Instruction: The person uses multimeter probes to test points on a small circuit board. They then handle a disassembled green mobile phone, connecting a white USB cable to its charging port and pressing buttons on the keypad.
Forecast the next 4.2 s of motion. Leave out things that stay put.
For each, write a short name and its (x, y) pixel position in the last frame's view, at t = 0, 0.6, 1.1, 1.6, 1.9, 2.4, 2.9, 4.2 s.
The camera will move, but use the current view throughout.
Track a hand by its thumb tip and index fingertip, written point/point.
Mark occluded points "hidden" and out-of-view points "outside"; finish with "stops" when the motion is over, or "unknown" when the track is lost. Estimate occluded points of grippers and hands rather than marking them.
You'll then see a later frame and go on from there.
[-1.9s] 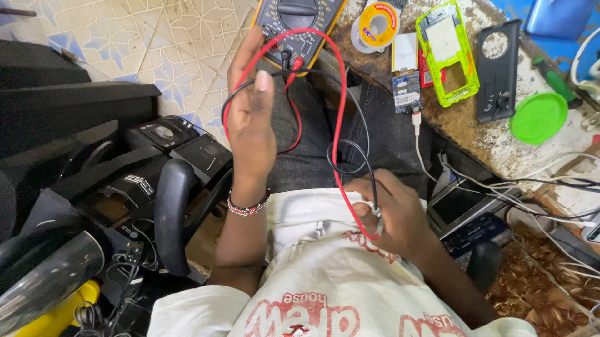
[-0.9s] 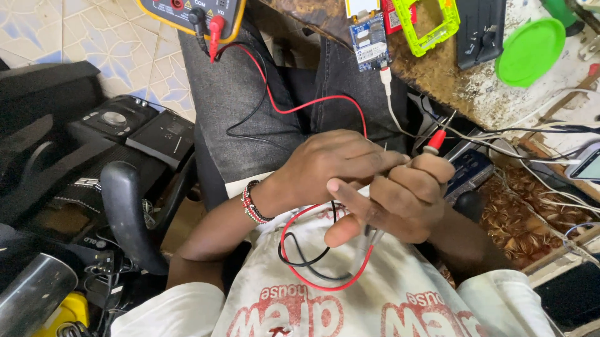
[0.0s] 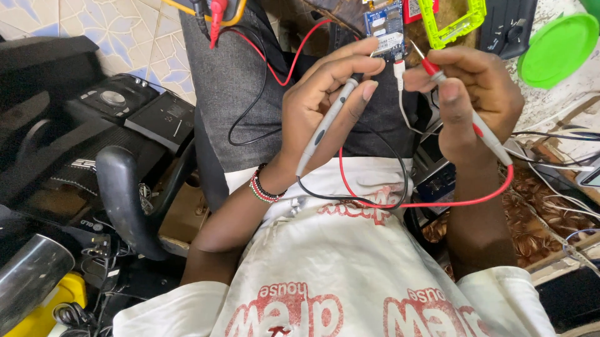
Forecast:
red multimeter probe: (469, 114) (491, 85) stops
black multimeter probe: (328, 122) (352, 123) (342, 107) stops
left hand: (374, 86)/(378, 65) (388, 94)/(386, 63) (382, 74)/(387, 54) (379, 75)/(379, 63) stops
right hand: (445, 83)/(438, 55) (440, 70)/(434, 50) (444, 67)/(436, 48) (443, 66)/(435, 49) (445, 66)/(435, 51) (441, 64)/(434, 49) (442, 62)/(432, 49) (438, 65)/(431, 48)

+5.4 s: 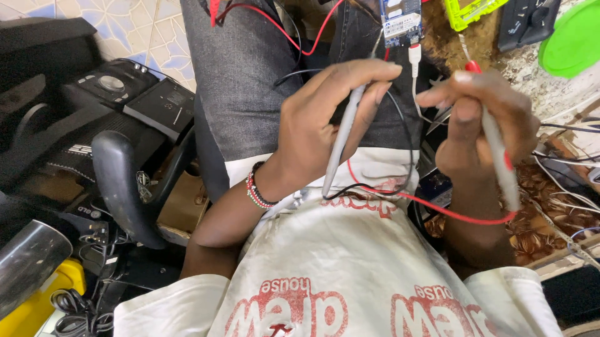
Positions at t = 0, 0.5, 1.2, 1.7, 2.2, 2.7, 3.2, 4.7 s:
red multimeter probe: (495, 140) (372, 203) (380, 193) (275, 136) (158, 175) (119, 205) (93, 219) (79, 225)
black multimeter probe: (345, 131) (342, 182) (446, 139) (464, 203) (361, 156) (325, 155) (297, 147) (286, 137)
left hand: (381, 87)/(391, 72) (352, 158)/(368, 110) (339, 223)/(349, 204) (220, 213)/(251, 201) (146, 241)/(179, 234) (123, 279)/(142, 276) (129, 287)/(126, 292) (81, 295)/(115, 282)
right hand: (465, 106)/(463, 83) (337, 222)/(354, 153) (396, 175)/(477, 115) (435, 210)/(423, 175) (350, 174)/(365, 126) (320, 155)/(314, 126) (299, 153)/(292, 149) (304, 150)/(295, 135)

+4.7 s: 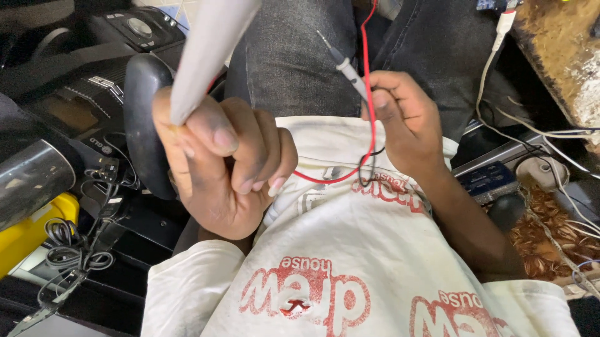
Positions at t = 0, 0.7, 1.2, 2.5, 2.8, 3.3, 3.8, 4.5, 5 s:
red multimeter probe: (208, 51) (274, 40) (234, 33) (396, 131) (393, 96) (441, 11) (441, 16) (447, 9) (446, 21)
black multimeter probe: (356, 82) (474, 73) (529, 138) (454, 155) (530, 92) (584, 41) (574, 38) (581, 34) (595, 27)
blue phone circuit board with screen: (492, 5) (492, 5) (492, 5) (492, 5) (492, 5) (507, 1) outside outside outside
left hand: (191, 139)/(218, 143) (230, 114)/(264, 121) (212, 111)/(241, 116) (467, 119)/(487, 99) (461, 45)/(474, 62) outside/(504, 15) outside/(514, 16) outside/(508, 19) outside/(509, 23)
right hand: (378, 95)/(361, 86) (442, 63)/(535, 30) (560, 163)/(511, 118) (427, 132)/(426, 120) (529, 107)/(528, 67) (495, 31)/(533, 26) (511, 27)/(543, 12) (519, 27)/(539, 12) (525, 29)/(552, 9)

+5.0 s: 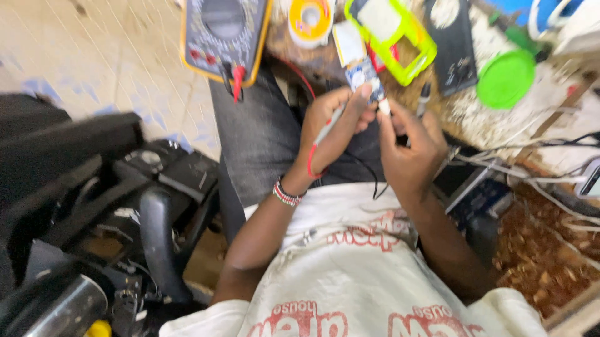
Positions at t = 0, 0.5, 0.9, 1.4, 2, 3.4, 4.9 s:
red multimeter probe: (329, 125) (328, 121) (306, 115) (287, 131) (288, 139) (313, 112) (313, 114)
black multimeter probe: (423, 101) (425, 111) (423, 180) (480, 209) (469, 193) (417, 89) (414, 92)
white USB cable: (384, 108) (374, 99) stops
left hand: (366, 87)/(371, 113) (366, 99)/(370, 107) (337, 82)/(348, 91) (312, 96)/(314, 100) (322, 120)/(307, 106) (347, 90)/(339, 84) (348, 90)/(343, 85)
right hand: (385, 112)/(391, 99) (388, 117)/(391, 101) (434, 184)/(411, 135) (454, 192)/(436, 177) (428, 162)/(434, 139) (385, 82)/(393, 74) (381, 86)/(389, 74)

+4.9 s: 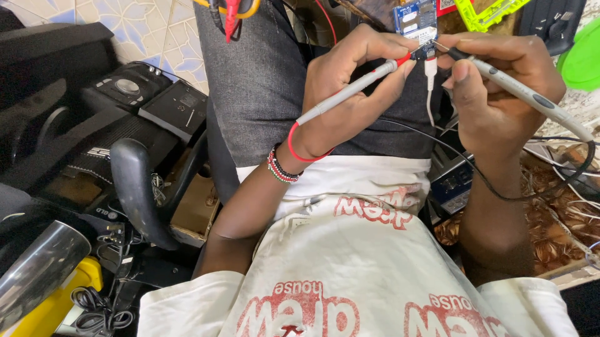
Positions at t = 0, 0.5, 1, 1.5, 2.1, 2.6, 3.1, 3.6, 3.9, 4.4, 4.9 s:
red multimeter probe: (352, 89) (353, 89) (353, 89) (356, 88) (354, 85) (353, 86) (353, 86) (357, 99) (334, 161) (358, 187) (358, 187)
black multimeter probe: (517, 90) (518, 91) (517, 91) (519, 88) (518, 89) (517, 89) (517, 90) (524, 127) (363, 178) (363, 178) hidden
white USB cable: (430, 73) (430, 73) (430, 73) (430, 73) (430, 73) (430, 73) (430, 73) (430, 73) (430, 73) (441, 79) (442, 84)
left hand: (410, 63)/(405, 55) (410, 62)/(405, 56) (410, 64)/(405, 55) (410, 63)/(404, 57) (411, 65)/(404, 54) (411, 62)/(402, 53) (410, 62)/(403, 54) (406, 74)/(396, 55) (343, 136)/(374, 128) (412, 66)/(420, 68) (439, 49)/(421, 87)
right hand: (458, 63)/(471, 44) (457, 60)/(472, 47) (458, 63)/(471, 47) (457, 63)/(472, 46) (457, 60)/(472, 47) (457, 59)/(472, 46) (458, 59)/(471, 46) (472, 92)/(487, 70) (415, 124)/(408, 114) (441, 69)/(454, 77) (440, 73)/(450, 74)

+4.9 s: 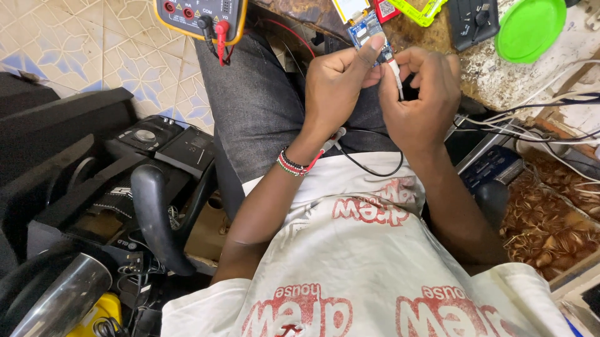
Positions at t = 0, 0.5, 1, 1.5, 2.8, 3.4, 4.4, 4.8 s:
blue phone circuit board with screen: (366, 30) (367, 31) (365, 31) (364, 32) (318, 98) (315, 96) (320, 101) (302, 98)
white USB cable: (396, 73) (399, 73) (402, 90) (399, 119) hidden hidden hidden hidden
lime green phone housing: (419, 9) (419, 9) (419, 9) outside (300, 93) (295, 95) (300, 94) (276, 94)
left hand: (379, 41)/(377, 76) (383, 41)/(363, 84) (381, 40)/(390, 63) (386, 64)/(350, 102) (309, 123)/(327, 71) (289, 140)/(315, 77) (283, 150)/(320, 74) (279, 157)/(279, 82)
right hand: (392, 64)/(398, 63) (397, 67)/(398, 62) (396, 73)/(396, 79) outside (371, 134)/(345, 97) (333, 144)/(335, 109) (331, 143)/(336, 122) (308, 145)/(318, 130)

